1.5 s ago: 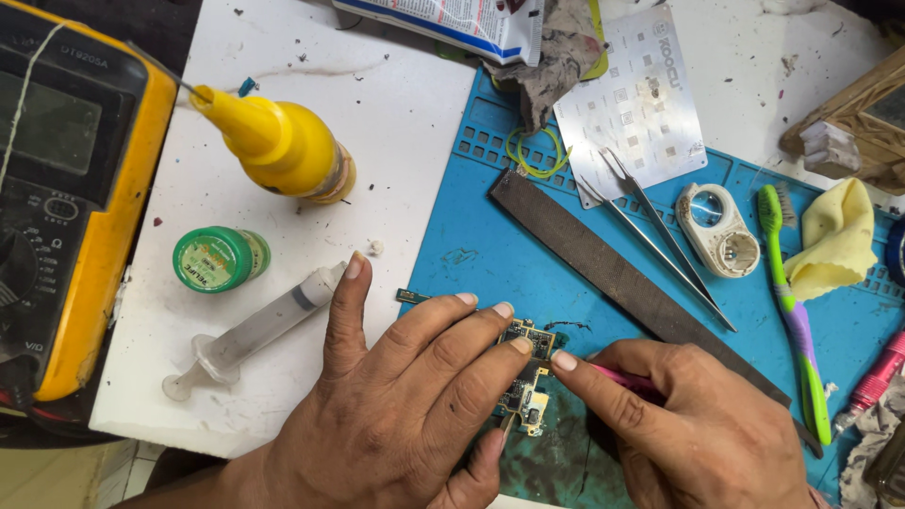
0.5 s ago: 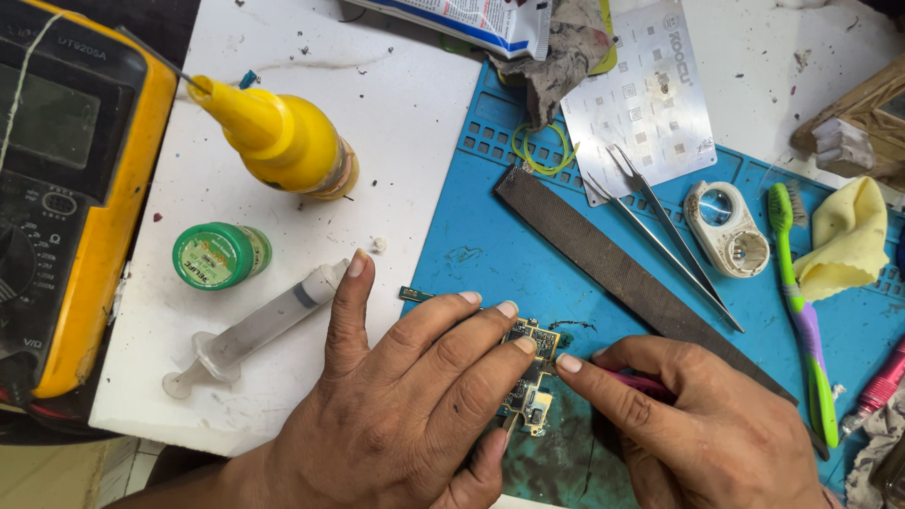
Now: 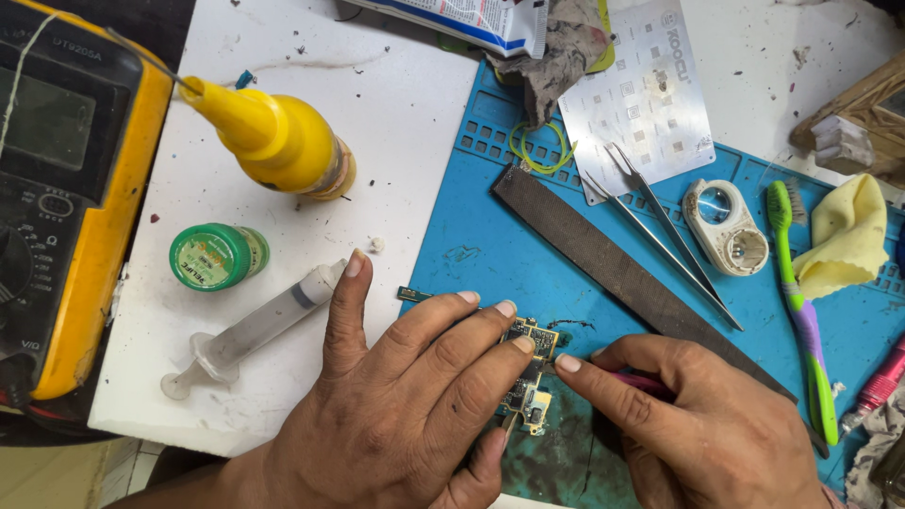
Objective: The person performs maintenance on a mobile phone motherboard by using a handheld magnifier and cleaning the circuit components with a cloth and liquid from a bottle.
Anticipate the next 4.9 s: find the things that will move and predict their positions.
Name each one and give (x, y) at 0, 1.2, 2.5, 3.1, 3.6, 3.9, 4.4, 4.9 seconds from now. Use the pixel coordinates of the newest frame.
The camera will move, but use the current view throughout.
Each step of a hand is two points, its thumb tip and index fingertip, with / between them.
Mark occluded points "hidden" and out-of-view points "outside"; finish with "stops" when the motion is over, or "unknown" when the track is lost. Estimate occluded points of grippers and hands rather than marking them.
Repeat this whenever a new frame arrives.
pink utility knife: (632, 382) (632, 383) (630, 385) (637, 386) (625, 354) (670, 334) (661, 353) (679, 376)
right hand: (615, 411)/(567, 368) (610, 413)/(567, 370) (611, 412)/(564, 368) (611, 413)/(569, 374) (649, 369)/(633, 329) (657, 360)/(623, 311) (667, 387)/(611, 333) (641, 412)/(645, 333)

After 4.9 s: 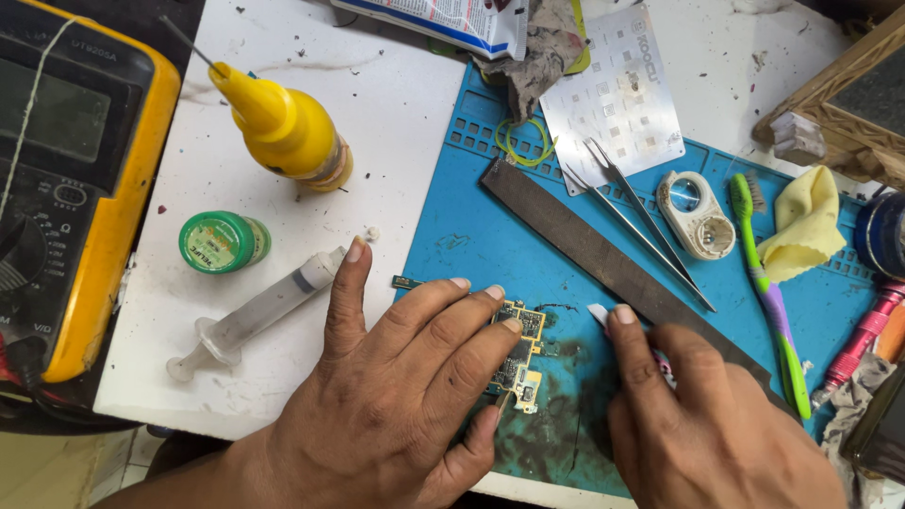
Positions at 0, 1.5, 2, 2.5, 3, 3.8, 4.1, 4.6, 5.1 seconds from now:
phone motherboard: (515, 353) (527, 333) (529, 334) (530, 330) (521, 333) (521, 333) (521, 333) (521, 333) (529, 326)
pink utility knife: (659, 365) (785, 243) stops
yellow needle-tip bottle: (290, 133) (290, 133) (290, 133) (290, 133) (290, 133) (591, 362) (759, 296) (727, 314) (725, 345)
clear plastic syringe: (257, 312) (257, 312) (257, 312) (257, 312) (257, 312) (257, 312) (257, 312) (337, 116) (281, 153)
left hand: (493, 417)/(506, 327) (472, 404)/(492, 353) (465, 388)/(483, 336) (467, 390)/(481, 336) (446, 407)/(437, 383) outside/(643, 462) (359, 453)/(249, 411) (355, 182)/(282, 3) (520, 311)/(531, 282)
right hand: (623, 393)/(621, 317) (699, 303)/(714, 280) (699, 304)/(707, 277) (701, 304)/(706, 276) (714, 327)/(727, 304) (611, 485)/(685, 454) (740, 407)/outside (726, 379)/(872, 363) (757, 385)/(776, 329)

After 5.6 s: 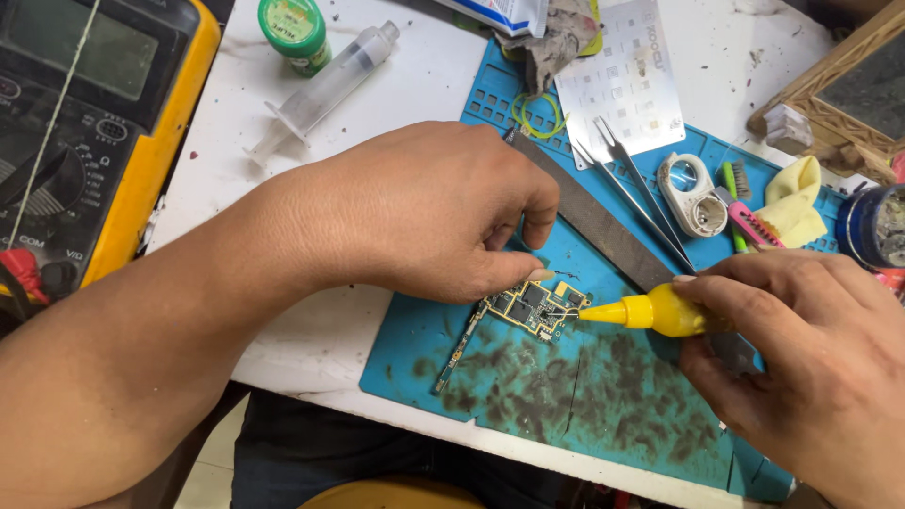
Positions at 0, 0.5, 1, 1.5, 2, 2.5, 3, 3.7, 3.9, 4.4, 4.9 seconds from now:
phone motherboard: (529, 305) (530, 306) (526, 302) (526, 305) (525, 305) (524, 305) (519, 308) (528, 335) stops
yellow needle-tip bottle: (670, 310) (664, 311) (666, 306) (663, 308) (663, 313) (660, 312) (725, 287) (697, 344) (669, 273) (358, 298) (340, 355)
left hand: (521, 276)/(520, 243) (519, 274)/(517, 244) (511, 279)/(520, 245) (513, 281)/(524, 247) (513, 279)/(524, 245) (513, 279)/(524, 245) (509, 269)/(503, 253) (670, 401)/(724, 311) (654, 308)/(642, 241) (395, 274)/(327, 228) (402, 385)/(348, 376)
right hand: (694, 343)/(687, 278) (689, 344)/(678, 282) (687, 336)/(684, 277) (686, 339)/(681, 280) (689, 345)/(680, 287) (685, 339)/(677, 280) (710, 317)/(750, 265) (636, 359)/(751, 308) (809, 291)/outside (870, 299)/(882, 289) outside

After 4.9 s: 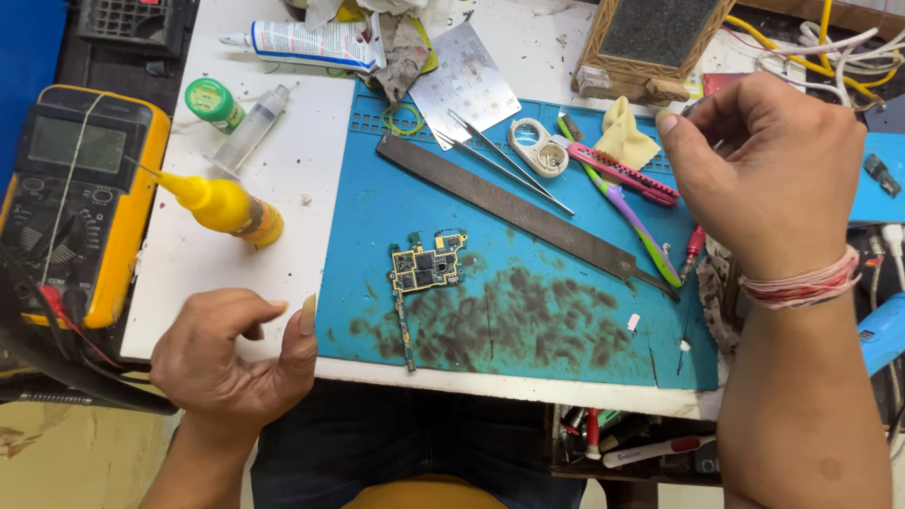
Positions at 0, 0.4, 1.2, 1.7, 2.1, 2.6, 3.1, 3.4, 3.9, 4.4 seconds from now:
metal tweezers: (511, 165) (511, 165) (509, 155) (620, 214) (620, 192) (595, 188) (577, 194) (609, 195) (612, 192) (636, 182)
small white cotton wad: hidden hidden hidden hidden hidden hidden (511, 126) (536, 160) (510, 160) (465, 106)
left hand: (310, 308)/(265, 302) (316, 295)/(286, 305) (310, 295)/(290, 313) (313, 311)/(290, 320) (430, 73)/(435, 69) (414, 43)/(414, 32) (496, 130)/(500, 130) (501, 177)/(521, 145) (495, 195)/(504, 106) (459, 120)/(474, 113)
right hand: (673, 114)/(701, 130) (692, 108)/(720, 139) (562, 203)/(573, 197) (560, 227)/(574, 212) (557, 185)/(574, 160) (580, 182)/(607, 155) (564, 173)/(575, 140) (552, 178)/(571, 154) (534, 184)/(561, 171) (544, 166)/(577, 146)

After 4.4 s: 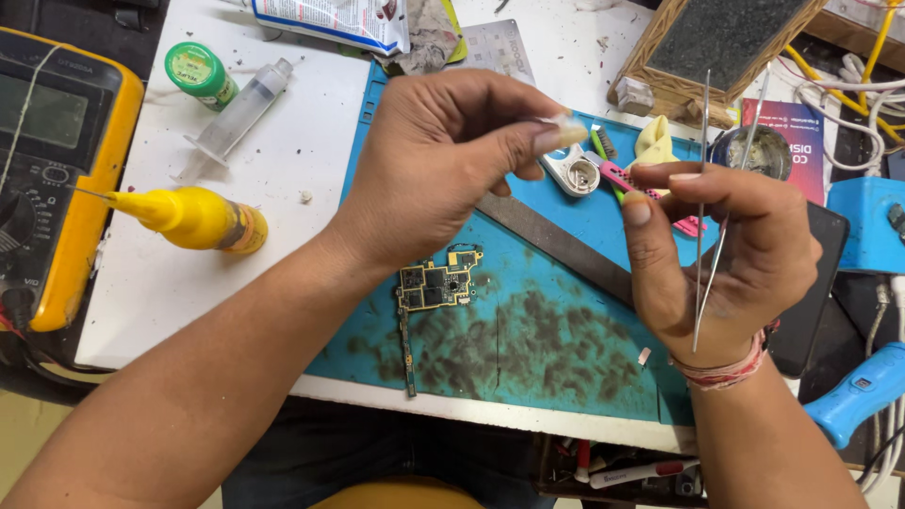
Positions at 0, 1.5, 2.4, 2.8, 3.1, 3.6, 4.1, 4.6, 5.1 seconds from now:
metal tweezers: (714, 219) (699, 250) (701, 259) (683, 268) (665, 270) (665, 270) (683, 271) (617, 308) (551, 285)
small white cotton wad: (561, 122) (538, 135) hidden hidden hidden hidden (529, 188) (499, 261) (475, 257)
left hand: (554, 140)/(568, 131) (535, 110)/(559, 139) (542, 126)/(540, 165) (539, 125)/(525, 184) (546, 127)/(552, 193) (559, 143)/(554, 201) (552, 153)/(547, 211) (465, 294)/(466, 240) (414, 295)/(394, 236)
right hand: (636, 201)/(687, 187) (638, 224)/(684, 182) (634, 238)/(673, 215) (616, 247)/(650, 224) (607, 241)/(632, 225) (603, 236)/(626, 214) (607, 229)/(625, 217) (551, 290)/(553, 270) (541, 292)/(536, 258)

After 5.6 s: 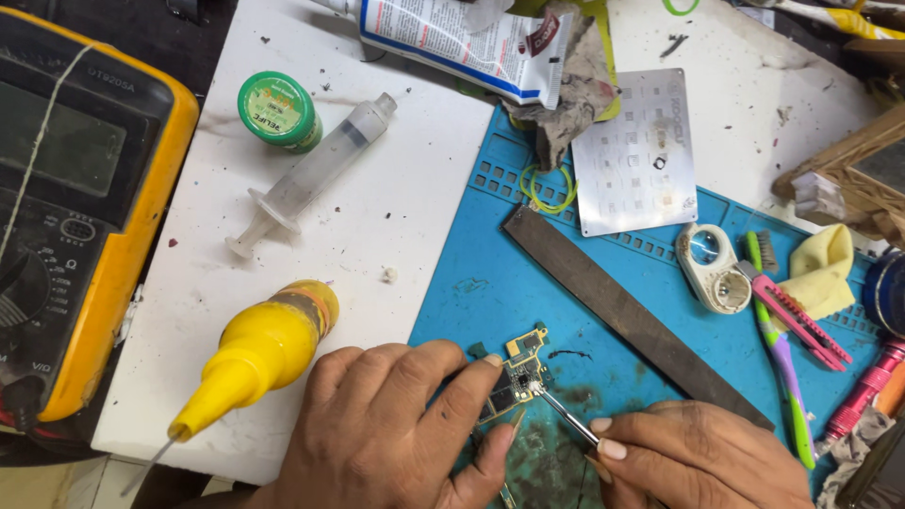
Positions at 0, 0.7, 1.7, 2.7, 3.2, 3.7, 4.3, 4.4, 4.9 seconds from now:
metal tweezers: (594, 441) (580, 435) (572, 440) (573, 443) stops
right hand: (589, 444)/(612, 435) (607, 472)/(595, 441) (590, 476)/(593, 445) (592, 483)/(586, 447) (594, 485)/(587, 447) (596, 492)/(592, 456) (584, 479)/(585, 447) (588, 481)/(592, 453) (584, 479)/(594, 452)

